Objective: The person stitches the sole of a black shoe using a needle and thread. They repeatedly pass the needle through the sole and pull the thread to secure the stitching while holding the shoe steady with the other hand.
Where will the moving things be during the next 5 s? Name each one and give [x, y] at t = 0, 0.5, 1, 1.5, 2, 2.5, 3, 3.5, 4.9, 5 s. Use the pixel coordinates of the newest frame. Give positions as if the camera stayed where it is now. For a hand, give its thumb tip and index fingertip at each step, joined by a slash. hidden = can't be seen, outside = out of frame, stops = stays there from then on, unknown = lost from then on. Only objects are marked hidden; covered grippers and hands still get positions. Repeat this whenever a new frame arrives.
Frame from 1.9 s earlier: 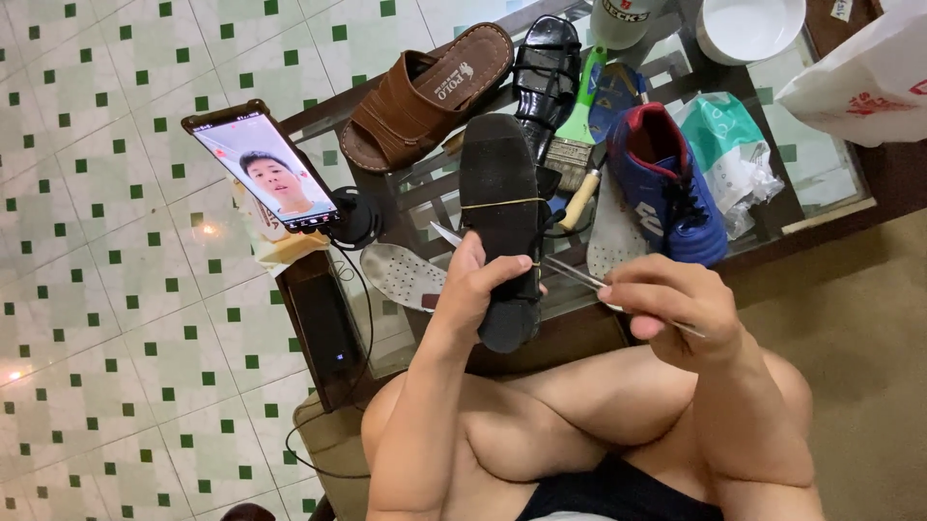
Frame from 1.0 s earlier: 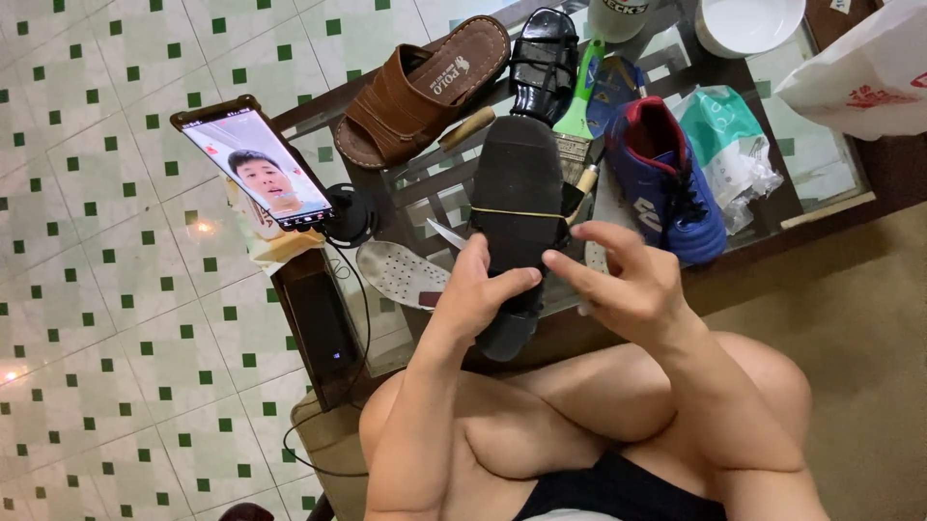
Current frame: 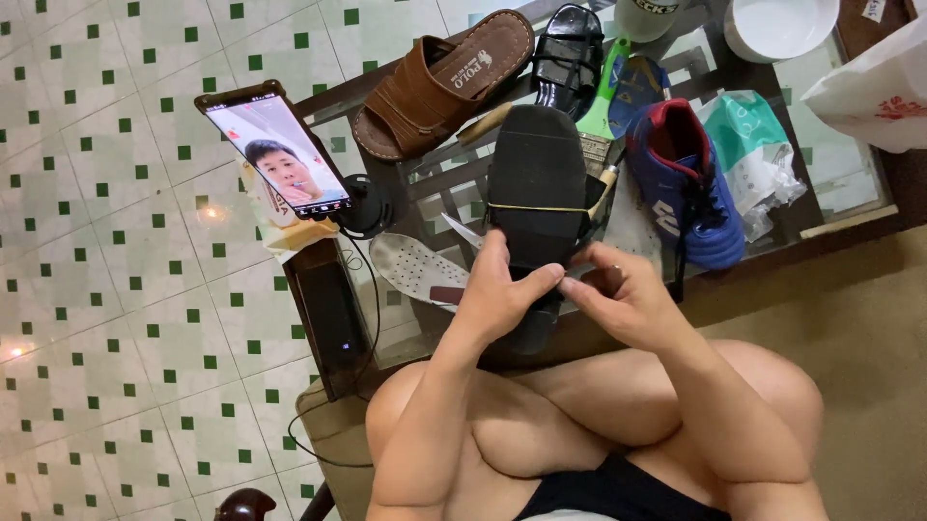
black sandal with rubber bands: [536, 227] [535, 217] [527, 220] [561, 243] [567, 252] [559, 244] [541, 235] [535, 232] [528, 224] [521, 219]
metal tweezers: hidden [617, 260] hidden hidden hidden hidden hidden hidden [602, 282] [604, 278]
left hand: [562, 270]/[534, 240] [560, 251]/[536, 255] [543, 255]/[531, 246] [548, 266]/[535, 251] [542, 267]/[538, 256] [548, 265]/[531, 260] [565, 268]/[534, 262] [564, 267]/[530, 269] [554, 259]/[524, 278] [550, 257]/[521, 277]
right hand: [572, 283]/[563, 272] [568, 259]/[570, 253] [577, 257]/[574, 250] [579, 283]/[589, 258] [588, 274]/[594, 257] [576, 276]/[578, 277] [583, 284]/[601, 258] [579, 258]/[580, 251] [576, 257]/[575, 258] [573, 264]/[570, 265]

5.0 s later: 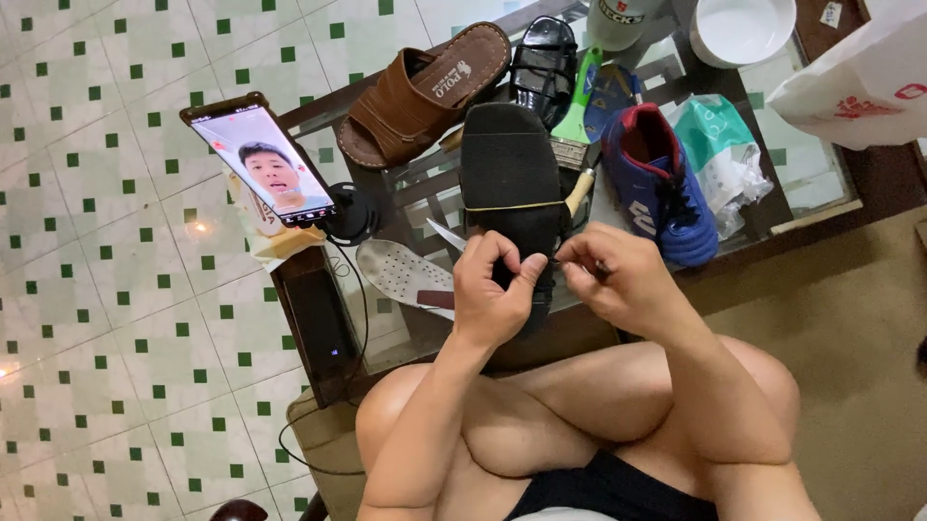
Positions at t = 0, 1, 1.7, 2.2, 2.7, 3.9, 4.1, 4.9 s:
black sandal with rubber bands: [513, 221] [519, 220] [504, 215] [497, 214] [497, 214] [490, 214] [487, 214] [512, 228]
metal tweezers: [593, 275] [604, 246] [626, 272] [645, 295] [626, 295] [598, 258] [635, 289] [598, 305]
left hand: [541, 257]/[514, 277] [550, 262]/[550, 253] [519, 244]/[528, 257] [520, 253]/[524, 257] [508, 250]/[521, 262] [511, 246]/[526, 247] [494, 240]/[513, 242] [505, 238]/[517, 235]
right hand: [563, 263]/[560, 264] [569, 263]/[568, 269] [609, 241]/[575, 240] [648, 316]/[626, 292] [630, 314]/[603, 295] [622, 243]/[596, 255] [640, 311]/[615, 296] [601, 327]/[572, 305]

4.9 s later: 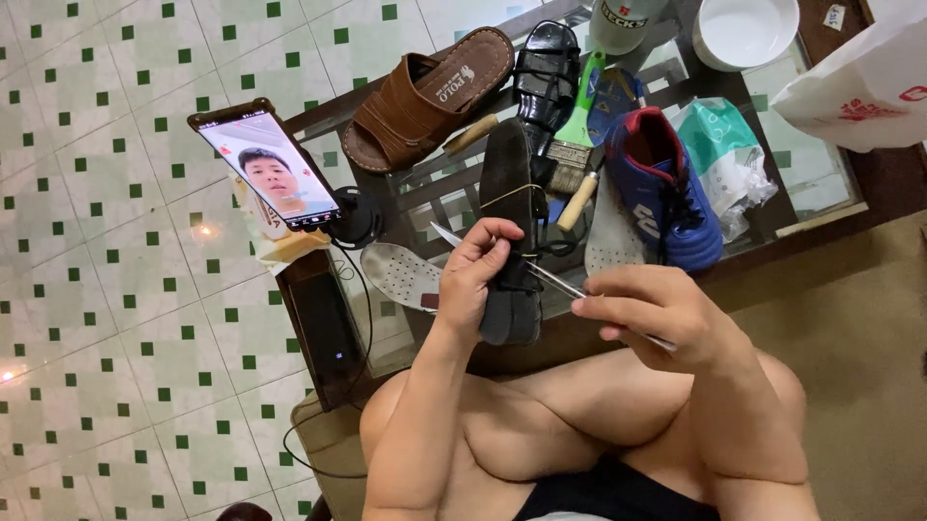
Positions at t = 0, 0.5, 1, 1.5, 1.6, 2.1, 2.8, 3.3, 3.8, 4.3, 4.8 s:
black sandal with rubber bands: [513, 227] [502, 219] [496, 213] [493, 216] [492, 216] [504, 219] [510, 222] [483, 214] [475, 219] stops
metal tweezers: [600, 305] [618, 292] [605, 290] [637, 310] [633, 310] [612, 321] [605, 309] [583, 359] [636, 280] [621, 267] [612, 266]
left hand: [506, 237]/[519, 234] [508, 245]/[523, 240] [507, 246]/[521, 245] [521, 262]/[518, 243] [516, 261]/[516, 244] [519, 263]/[522, 242] [521, 263]/[525, 248] [513, 256]/[515, 244] [509, 259]/[510, 253] stops
right hand: [602, 328]/[573, 304] [627, 293]/[596, 300] [632, 281]/[594, 292] [653, 337]/[617, 318] [654, 337]/[614, 317] [617, 358]/[590, 325] [615, 328]/[583, 313] [590, 375]/[567, 366] [682, 263]/[637, 274] [688, 246]/[628, 252] [676, 244]/[619, 250]

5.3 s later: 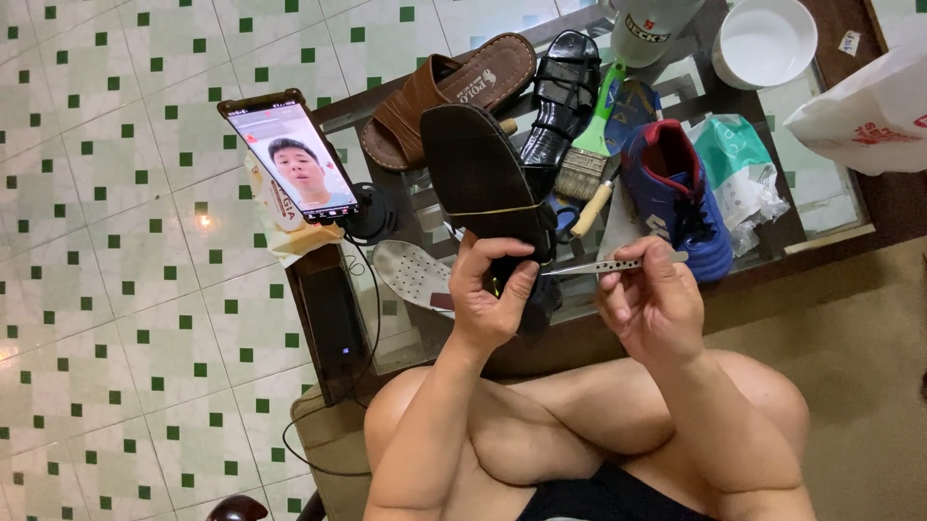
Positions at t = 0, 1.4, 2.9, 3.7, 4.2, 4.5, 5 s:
metal tweezers: [613, 266] [621, 306] [635, 306] [644, 313] [644, 416] [667, 306] [639, 275]
right hand: [663, 247]/[626, 256] [654, 337]/[605, 302] [629, 298]/[592, 286] [644, 309]/[609, 318] [608, 434]/[608, 403] [679, 303]/[629, 294] [680, 258]/[619, 267]

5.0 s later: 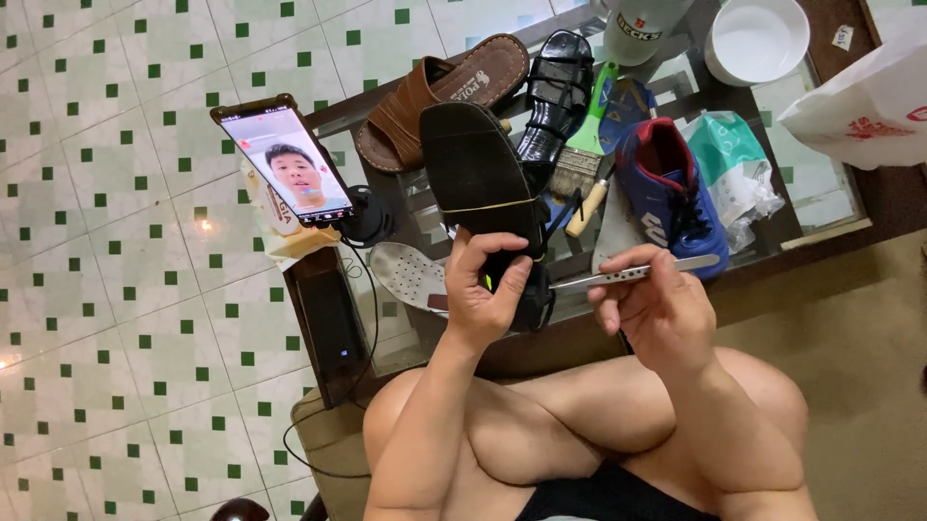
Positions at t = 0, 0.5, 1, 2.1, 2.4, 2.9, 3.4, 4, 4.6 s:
metal tweezers: [634, 274] [628, 267] [630, 280] [623, 417] [590, 447] [710, 362] [630, 276] stops
left hand: [525, 259]/[522, 248] [528, 259]/[528, 248] [534, 263]/[535, 252] [514, 248]/[511, 234] [513, 245]/[509, 232] [514, 255]/[510, 238] [524, 261]/[522, 252] stops
right hand: [675, 256]/[615, 266] [673, 250]/[612, 255] [653, 265]/[611, 278] [608, 431]/[587, 427] [601, 475]/[584, 470] [718, 352]/[677, 368] [665, 263]/[612, 270] stops

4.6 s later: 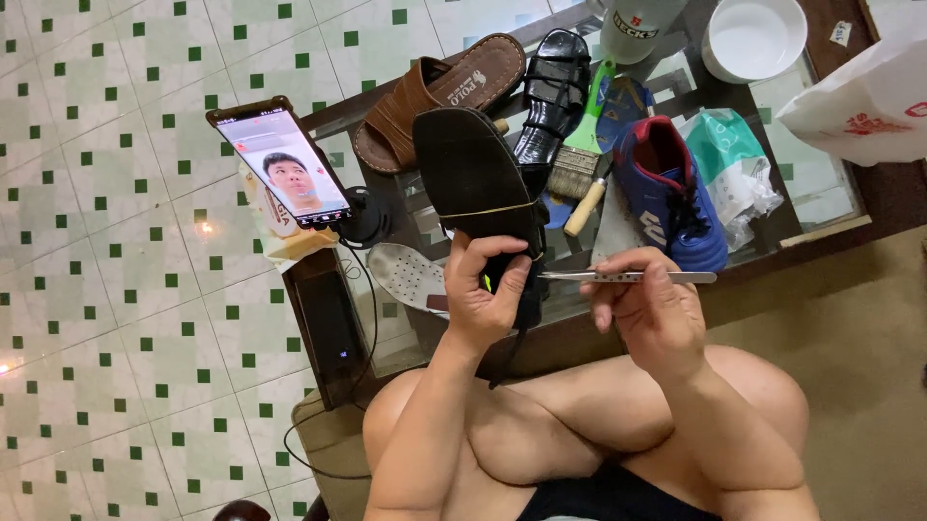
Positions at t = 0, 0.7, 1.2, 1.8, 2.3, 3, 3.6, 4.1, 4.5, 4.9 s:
black sandal with rubber bands: [485, 217] [490, 219] [477, 217] [500, 219] [464, 205] [547, 290] [619, 401] [643, 446] [734, 315] [712, 263]
metal tweezers: [626, 276] [633, 283] [648, 272] hidden hidden [623, 348] [707, 431] [707, 473] [788, 350] [758, 289]
left hand: [523, 260]/[523, 249] [524, 260]/[525, 251] [518, 257]/[518, 246] [532, 263]/[532, 252] [504, 243]/[501, 233] [551, 324]/[554, 302] [604, 427]/[592, 421] [631, 480]/[629, 480] outside outside
right hand: [664, 265]/[606, 270] [657, 263]/[619, 279] [621, 270]/[608, 307] [559, 280]/[559, 283] [571, 295]/[569, 306] [592, 345]/[598, 332] [671, 433]/[651, 424] [661, 474]/[651, 473] [753, 365]/[736, 346] [731, 301]/[718, 296]

